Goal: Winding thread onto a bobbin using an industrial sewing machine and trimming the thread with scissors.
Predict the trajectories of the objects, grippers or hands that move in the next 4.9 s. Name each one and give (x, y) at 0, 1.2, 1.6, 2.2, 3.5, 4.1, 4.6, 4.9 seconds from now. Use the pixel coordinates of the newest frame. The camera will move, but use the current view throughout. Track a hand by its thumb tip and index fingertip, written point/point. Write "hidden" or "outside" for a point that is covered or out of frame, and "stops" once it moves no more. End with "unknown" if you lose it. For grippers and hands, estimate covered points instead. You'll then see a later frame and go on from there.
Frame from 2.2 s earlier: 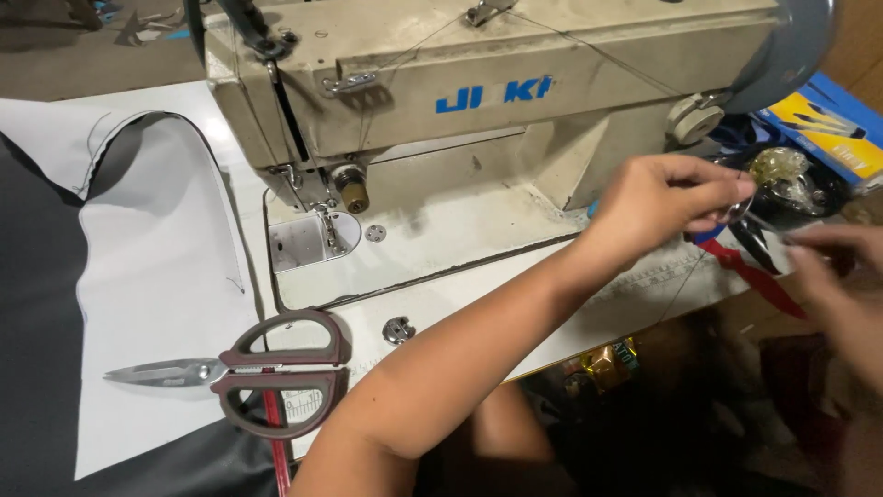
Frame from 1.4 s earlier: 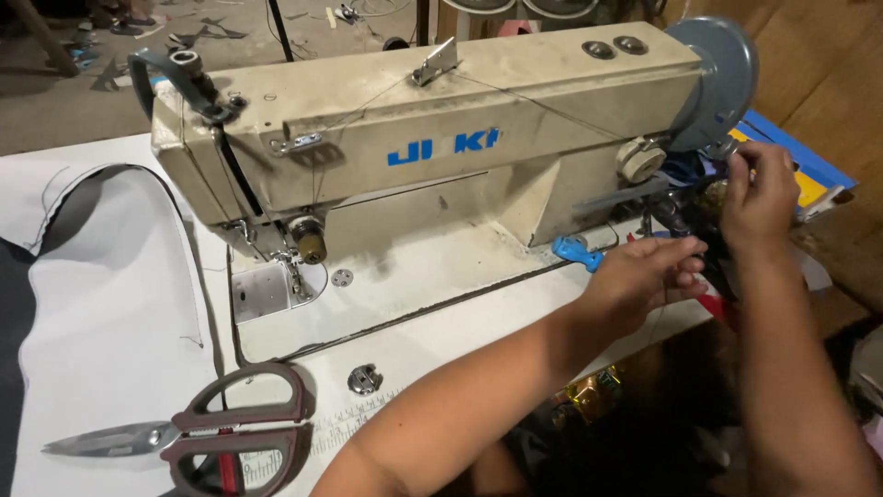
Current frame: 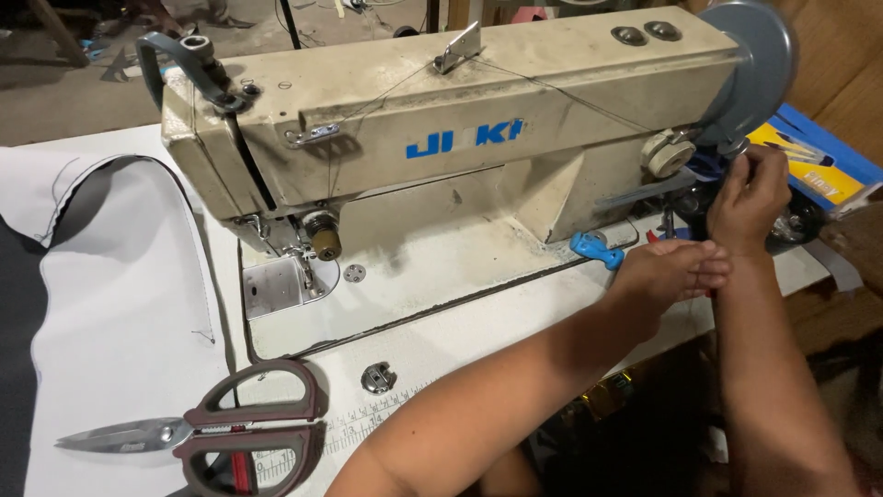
left hand: (712, 245)/(724, 256) (703, 238)/(714, 251) (699, 239)/(707, 248) (698, 248)/(710, 258) stops

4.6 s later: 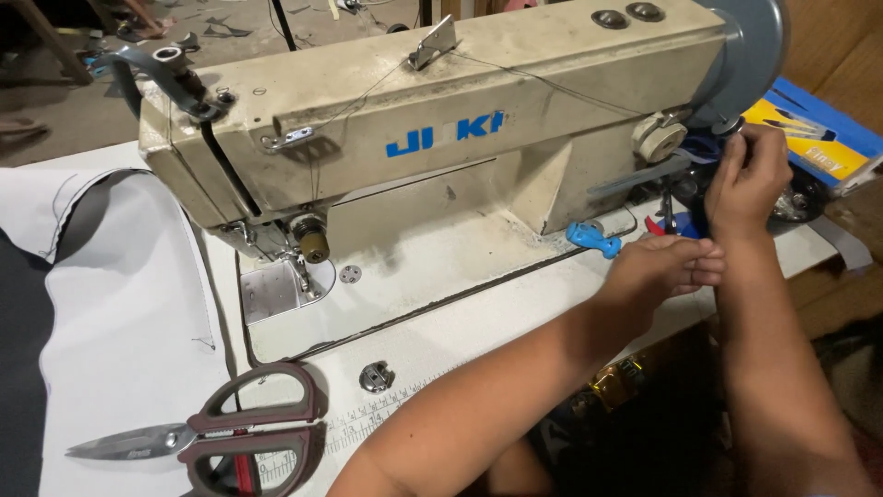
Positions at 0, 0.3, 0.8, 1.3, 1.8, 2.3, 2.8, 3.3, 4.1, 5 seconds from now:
maroon-handled scissors: (193, 438) (193, 438) (193, 438) (193, 438) (193, 438) (193, 438) (193, 438) (193, 438) (203, 440) (361, 485)
metal bobbin: (728, 126) (727, 127) (724, 125) (723, 127) (725, 129) (720, 134) (648, 280) (378, 445) outside outside
thin metal rod: hidden hidden hidden hidden hidden hidden (663, 245) (440, 401) (477, 285) (477, 285)
left hand: (708, 244)/(719, 255) (706, 242)/(715, 253) (705, 242)/(714, 253) (702, 241)/(712, 253) (704, 242)/(713, 253) (702, 239)/(715, 250) (596, 358)/(524, 240) outside/(327, 470) outside outside
right hand: (743, 135)/(738, 139) (745, 136)/(738, 139) (741, 135)/(737, 138) (740, 139)/(737, 141) (744, 140)/(739, 141) (742, 135)/(739, 142) (622, 281)/(670, 317) (462, 400)/(459, 395) outside/(190, 461) outside

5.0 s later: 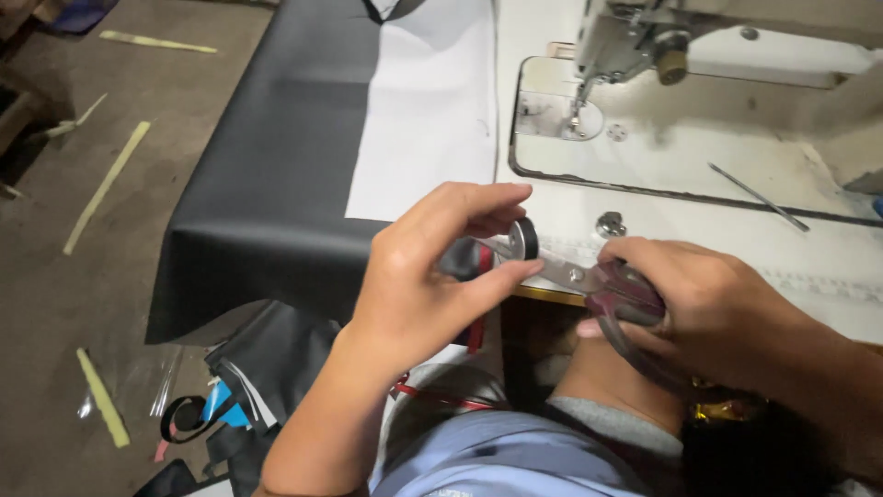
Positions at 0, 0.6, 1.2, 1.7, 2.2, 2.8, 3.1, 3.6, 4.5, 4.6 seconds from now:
maroon-handled scissors: (596, 282) (774, 225) (846, 265) (833, 263) stops
metal bobbin: (523, 240) (764, 204) outside outside outside stops
left hand: (533, 260)/(518, 193) (760, 244)/(798, 184) outside outside (627, 424)/(622, 408) (616, 399)/(631, 376) (627, 395)/(624, 389) (660, 418)/(659, 419) (755, 410)/(727, 401) (759, 401)/(746, 394)
right hand: (587, 337)/(607, 272) (772, 268)/(807, 223) (841, 297)/outside outside outside (643, 410)/(650, 394) (631, 402)/(635, 402) (804, 450)/(801, 437) (770, 431)/(755, 386) (748, 405)/(738, 364)

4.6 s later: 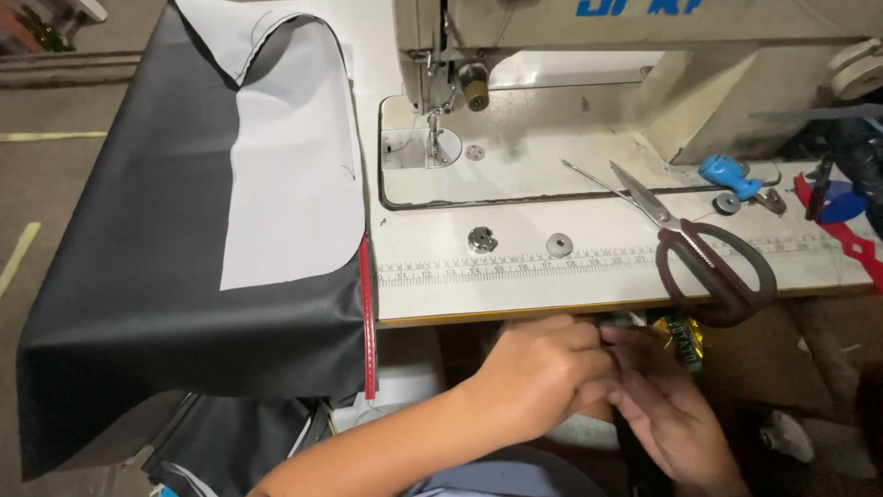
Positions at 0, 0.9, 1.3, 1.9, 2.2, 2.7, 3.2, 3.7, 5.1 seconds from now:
metal bobbin: (559, 244) (559, 244) (559, 244) (564, 245) (574, 249) (623, 273) (617, 278) (649, 283) (634, 329)
left hand: (613, 380)/(605, 376) (588, 317)/(575, 316) (605, 317)/(605, 317) (576, 254)/(560, 220) (570, 262)/(570, 250) (621, 289)/(617, 258) (614, 287)/(612, 275) (633, 300)/(636, 289) (614, 327)/(623, 326)
right hand: (634, 378)/(619, 343) (689, 372)/(681, 361) (634, 331)/(624, 321) (704, 297)/(703, 293) (679, 267)/(676, 269) (644, 301)/(649, 299) (632, 284)/(636, 280) (655, 285)/(657, 288) (640, 342)/(644, 345)

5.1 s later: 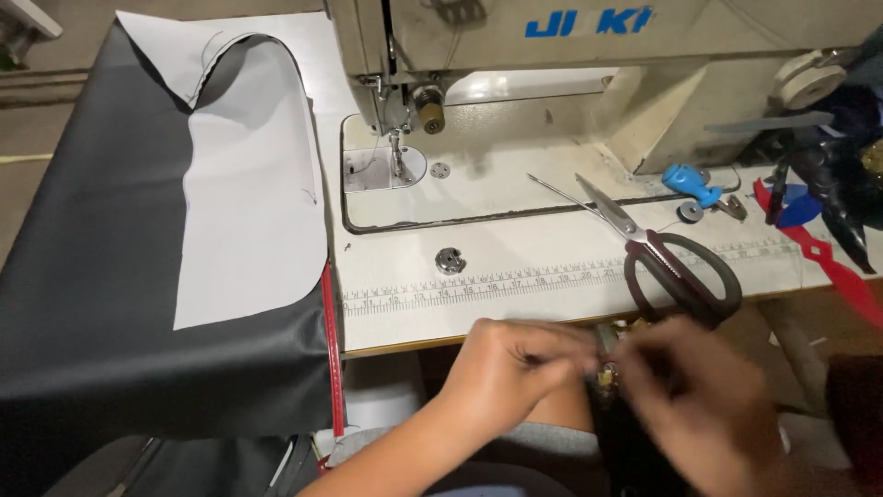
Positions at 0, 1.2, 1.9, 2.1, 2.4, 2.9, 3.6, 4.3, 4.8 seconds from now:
metal bobbin: (602, 356) outside outside outside outside outside outside outside outside
thin metal rod: (564, 195) hidden outside outside hidden hidden hidden hidden hidden
left hand: (582, 355)/(591, 354) outside outside outside outside (857, 174)/(867, 185) (862, 192)/(880, 210) (857, 197)/(870, 215) (856, 195)/(873, 213)
right hand: (610, 366)/(615, 368) outside outside outside outside outside outside outside outside

